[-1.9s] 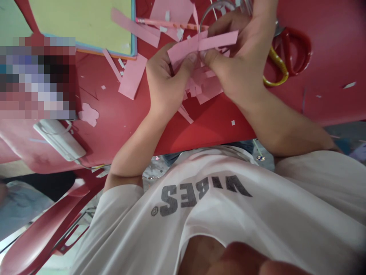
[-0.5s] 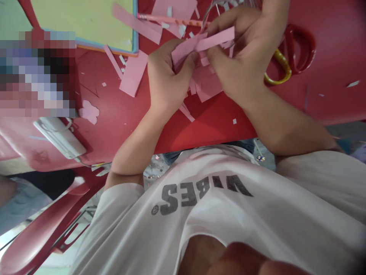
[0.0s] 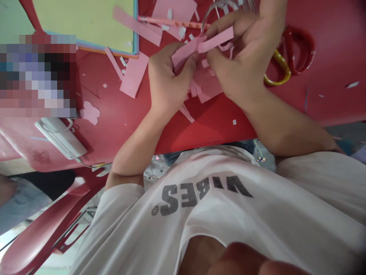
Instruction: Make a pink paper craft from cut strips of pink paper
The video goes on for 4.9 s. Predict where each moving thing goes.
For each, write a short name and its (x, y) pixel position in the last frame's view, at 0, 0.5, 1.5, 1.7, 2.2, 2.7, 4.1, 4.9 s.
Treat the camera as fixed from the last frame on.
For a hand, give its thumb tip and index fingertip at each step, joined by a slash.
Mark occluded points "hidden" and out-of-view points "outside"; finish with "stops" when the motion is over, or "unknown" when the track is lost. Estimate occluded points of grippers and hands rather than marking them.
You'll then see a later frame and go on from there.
pink paper craft with strips: (197, 47) (197, 47) (196, 46) (196, 47) (197, 50) (197, 50) (203, 55) (184, 27)
left hand: (203, 59)/(198, 49) (205, 56)/(199, 51) (201, 48)/(197, 48) (200, 49)/(196, 48) (202, 55)/(199, 50) (201, 54)/(198, 54) (208, 63)/(201, 59) (177, 34)/(173, 25)
right hand: (219, 43)/outside (214, 42)/outside (206, 51)/(206, 39) (206, 50)/(205, 42) (208, 46)/(207, 51) (208, 50)/(206, 51) (210, 57)/(206, 49) (231, 10)/(226, 25)

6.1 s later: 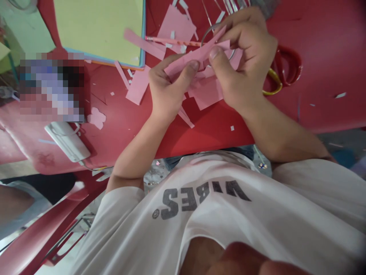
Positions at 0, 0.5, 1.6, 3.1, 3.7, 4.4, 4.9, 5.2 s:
pink paper craft with strips: (197, 57) (183, 45) (180, 40) (199, 60) (191, 52) (186, 47) (188, 47) (190, 51)
left hand: (197, 63)/(195, 64) (176, 50)/(179, 56) (184, 58)/(183, 59) (205, 67)/(205, 72) (196, 58)/(191, 73) (187, 52)/(182, 75) (186, 53)/(184, 78) (192, 52)/(185, 79)
right hand: (217, 54)/(215, 56) (224, 45)/(224, 53) (197, 69)/(200, 78) (218, 40)/(234, 21) (218, 55)/(209, 54) (202, 72)/(204, 69) (214, 62)/(208, 59) (213, 54)/(210, 51)

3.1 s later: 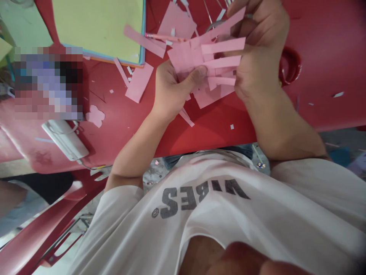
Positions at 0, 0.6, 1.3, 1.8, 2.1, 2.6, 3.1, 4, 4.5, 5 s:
pink paper craft with strips: (200, 57) (193, 48) (187, 44) (189, 43) (191, 47) (197, 50) (198, 51) stops
left hand: (206, 64)/(205, 69) (197, 55)/(192, 70) (188, 48)/(183, 72) (187, 49)/(184, 75) (193, 49)/(185, 76) (199, 56)/(192, 79) (201, 61)/(191, 79) (198, 57)/(190, 80) (198, 58)/(192, 78) (201, 62)/(194, 75)
right hand: (220, 37)/(235, 18) (220, 51)/(210, 50) (203, 69)/(205, 66) (215, 59)/(209, 56) (215, 51)/(212, 48) (207, 60)/(211, 68) (207, 61)/(211, 69) (210, 61)/(215, 69) (206, 61)/(209, 68) (207, 62)/(210, 66)

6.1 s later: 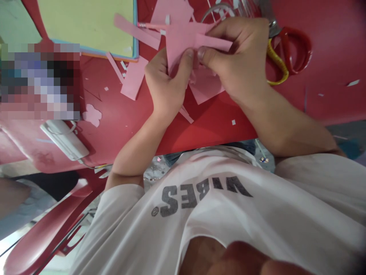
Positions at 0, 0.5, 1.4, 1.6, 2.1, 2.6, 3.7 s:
pink paper craft with strips: (192, 41) (192, 40) (171, 28) (174, 28) (176, 28) (177, 29) (179, 29)
left hand: (187, 47)/(187, 70) (190, 47)/(186, 71) (164, 32)/(170, 36) (169, 37)/(174, 38) (183, 44)/(181, 61) (185, 46)/(184, 59) (185, 48)/(185, 61)
right hand: (205, 52)/(201, 54) (207, 45)/(204, 57) (205, 48)/(204, 58) (199, 56)/(198, 63) (202, 56)/(202, 64) (203, 53)/(197, 47) (202, 51)/(193, 43)

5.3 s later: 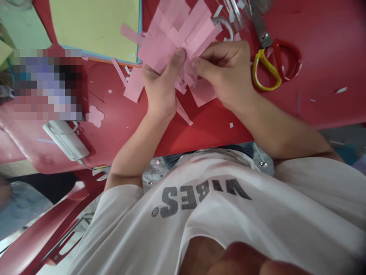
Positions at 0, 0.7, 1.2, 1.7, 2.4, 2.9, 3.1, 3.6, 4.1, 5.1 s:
pink paper craft with strips: (177, 37) (183, 29) (177, 33) (145, 10) (208, 91) (214, 98) (212, 87) (213, 89) (209, 98) (205, 92)
thin white tape roll: (218, 34) hidden hidden (212, 40) outside outside outside outside outside outside
right hand: (193, 62)/(194, 72) (200, 54)/(201, 63) (198, 61)/(197, 61) (204, 67)/(211, 59) (214, 55)/(217, 49) (222, 45)/(220, 44) (216, 51)/(221, 42) (217, 48)/(214, 48) (219, 47)/(215, 47) (216, 53)/(214, 48)

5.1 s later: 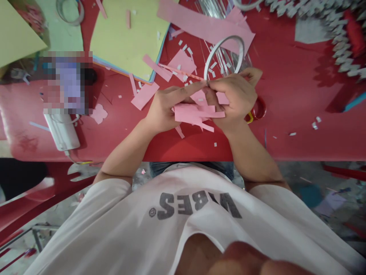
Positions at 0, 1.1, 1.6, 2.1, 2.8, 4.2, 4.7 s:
pink paper craft with strips: (196, 115) (196, 121) (191, 117) (192, 105) (194, 102) (204, 125) (203, 119)
thin white tape roll: (224, 60) (194, 72) outside stops
white tape roll: (248, 2) (248, 2) (248, 2) (260, 7) (279, 17) (217, 71) (226, 68)
left hand: (198, 116)/(204, 84) (194, 133)/(197, 126) (187, 143)/(191, 130) (189, 128)/(191, 114) (194, 121)/(190, 113) (197, 129)/(207, 86) (199, 126)/(205, 92)
right hand: (206, 92)/(206, 89) (194, 88)/(194, 88) (151, 26)/(148, 15) (246, 13)/(248, 12) outside (213, 106)/(218, 85) (208, 109)/(213, 87)

